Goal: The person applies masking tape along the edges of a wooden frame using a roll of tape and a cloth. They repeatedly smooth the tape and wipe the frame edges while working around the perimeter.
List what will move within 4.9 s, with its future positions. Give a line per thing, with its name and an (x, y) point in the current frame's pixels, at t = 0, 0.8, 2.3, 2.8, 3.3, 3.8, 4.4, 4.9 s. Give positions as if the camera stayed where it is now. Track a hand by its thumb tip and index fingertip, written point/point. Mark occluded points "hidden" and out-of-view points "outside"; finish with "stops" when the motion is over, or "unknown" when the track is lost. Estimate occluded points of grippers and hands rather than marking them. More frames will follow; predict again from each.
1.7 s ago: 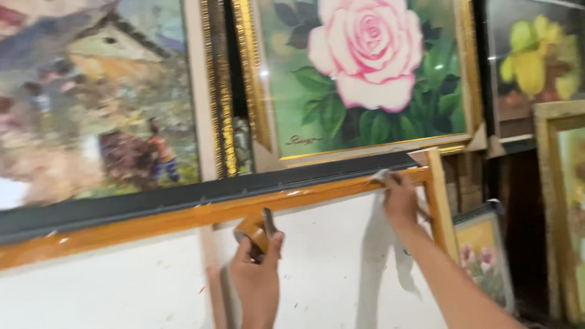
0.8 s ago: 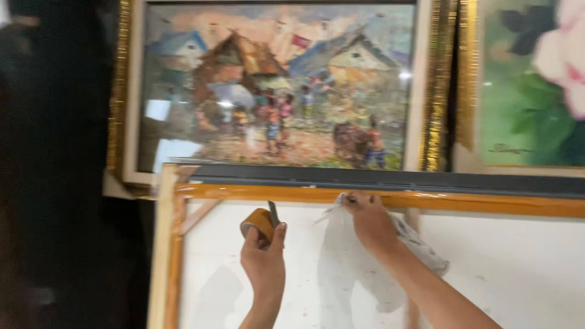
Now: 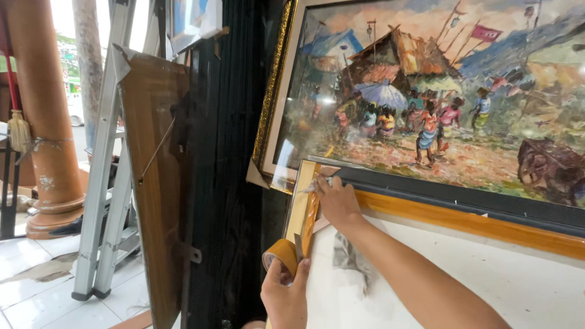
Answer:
brown tape roll: (280, 259) (311, 250) (289, 228) (287, 242) (271, 248) (292, 248) (338, 250) (441, 262)
grey-white cloth: (346, 245) (365, 250) (357, 254) (346, 257) (330, 253) (339, 246) (446, 286) (552, 323)
metal cutter blade: (299, 248) (330, 242) (306, 217) (303, 230) (287, 235) (310, 237) (357, 239) (470, 256)
left hand: (308, 266)/(300, 280) (338, 260)/(329, 273) (313, 226)/(303, 246) (312, 236)/(297, 259) (296, 243)/(284, 266) (317, 246)/(301, 270) (365, 255)/(354, 277) (478, 279)/(459, 301)
right hand: (326, 198)/(311, 177) (367, 203)/(356, 195) (321, 205)/(308, 182) (305, 212)/(294, 198) (312, 206)/(306, 197) (344, 213)/(328, 192) (449, 246)/(416, 215) (583, 279)/(549, 240)

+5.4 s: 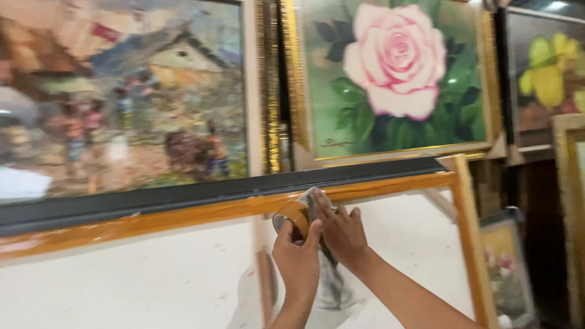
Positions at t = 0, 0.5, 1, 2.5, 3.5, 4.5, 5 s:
brown tape roll: (292, 219) (379, 208) (267, 262) (188, 265) (151, 238) outside outside
grey-white cloth: (329, 270) (419, 232) (339, 296) hidden hidden hidden hidden
metal cutter blade: (312, 212) (397, 200) (282, 254) (279, 242) (240, 229) outside outside
left hand: (318, 223)/(306, 244) (404, 213)/(394, 226) (292, 266)/(287, 277) (204, 290)/(208, 293) (170, 258)/(170, 266) outside outside
right hand: (327, 222)/(310, 188) (425, 205)/(426, 171) (337, 273)/(321, 271) (273, 247)/(279, 267) (241, 235)/(247, 250) outside outside

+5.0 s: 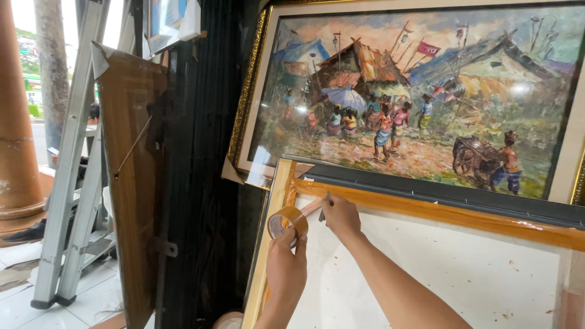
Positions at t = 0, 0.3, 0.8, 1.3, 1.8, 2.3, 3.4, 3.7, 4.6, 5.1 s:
brown tape roll: (287, 225) (280, 228) (266, 227) (252, 232) (297, 234) (475, 247) outside outside outside outside
metal cutter blade: (324, 208) (315, 211) (300, 211) (292, 205) (369, 252) outside outside outside outside outside
left hand: (304, 237)/(307, 241) (298, 238)/(301, 232) (285, 237)/(286, 243) (272, 244)/(275, 245) (313, 250)/(315, 254) (498, 275)/(494, 279) outside outside outside outside
right hand: (323, 193)/(320, 217) (320, 201)/(310, 219) (298, 206)/(296, 220) (290, 196)/(295, 210) (361, 252)/(368, 262) outside outside outside outside outside

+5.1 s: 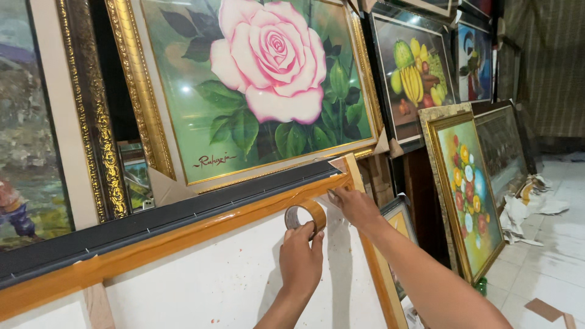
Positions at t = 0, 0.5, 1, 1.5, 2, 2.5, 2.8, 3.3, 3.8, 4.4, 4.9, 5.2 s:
brown tape roll: (304, 218) (306, 220) (310, 219) (240, 324) outside outside outside outside outside outside outside outside
metal cutter blade: (334, 196) (351, 201) (354, 195) (279, 305) outside hidden hidden hidden hidden hidden hidden hidden
left hand: (323, 230)/(320, 242) (325, 231)/(321, 242) (329, 231)/(325, 243) outside outside outside outside outside outside outside outside outside
right hand: (329, 194)/(335, 199) (345, 194)/(338, 187) (350, 189)/(346, 184) (274, 301)/(283, 315) outside outside outside outside outside outside outside outside

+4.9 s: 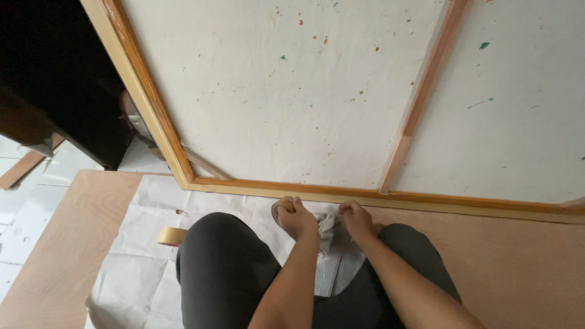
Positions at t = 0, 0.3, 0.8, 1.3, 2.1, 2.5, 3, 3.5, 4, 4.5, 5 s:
brown tape roll: (283, 208) (285, 208) (293, 188) outside outside outside (162, 0) outside outside outside outside
grey-white cloth: (327, 228) (324, 231) (386, 209) outside outside outside outside outside outside outside outside
metal cutter blade: hidden hidden (316, 202) (413, 5) outside outside (208, 20) outside outside outside outside
left hand: (294, 190)/(290, 201) (296, 190)/(291, 201) (300, 172)/(302, 178) outside outside outside outside outside outside outside outside
right hand: (339, 204)/(330, 198) (322, 227)/(308, 211) (400, 166)/(399, 183) outside outside outside outside outside outside outside outside

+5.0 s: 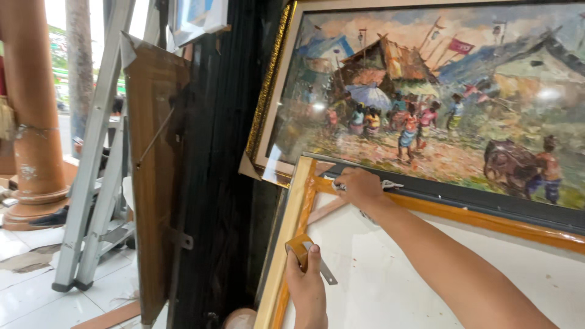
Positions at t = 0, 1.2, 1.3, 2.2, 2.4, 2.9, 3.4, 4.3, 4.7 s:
brown tape roll: (300, 249) (278, 277) (280, 274) (381, 282) (392, 290) (540, 304) outside outside outside
grey-white cloth: (364, 190) (343, 177) (341, 189) (444, 217) (572, 255) outside outside outside outside
metal cutter blade: (324, 269) (302, 299) (304, 295) (406, 311) (420, 323) outside outside outside outside
left hand: (313, 247)/(313, 260) (293, 278)/(288, 272) (295, 275)/(290, 273) (399, 291)/(396, 295) (412, 303)/(408, 303) (568, 318)/(557, 312) outside outside outside
right hand: (331, 193)/(329, 187) (319, 186)/(305, 190) (314, 187)/(301, 186) (411, 206)/(408, 210) (522, 244)/(517, 241) outside outside outside outside

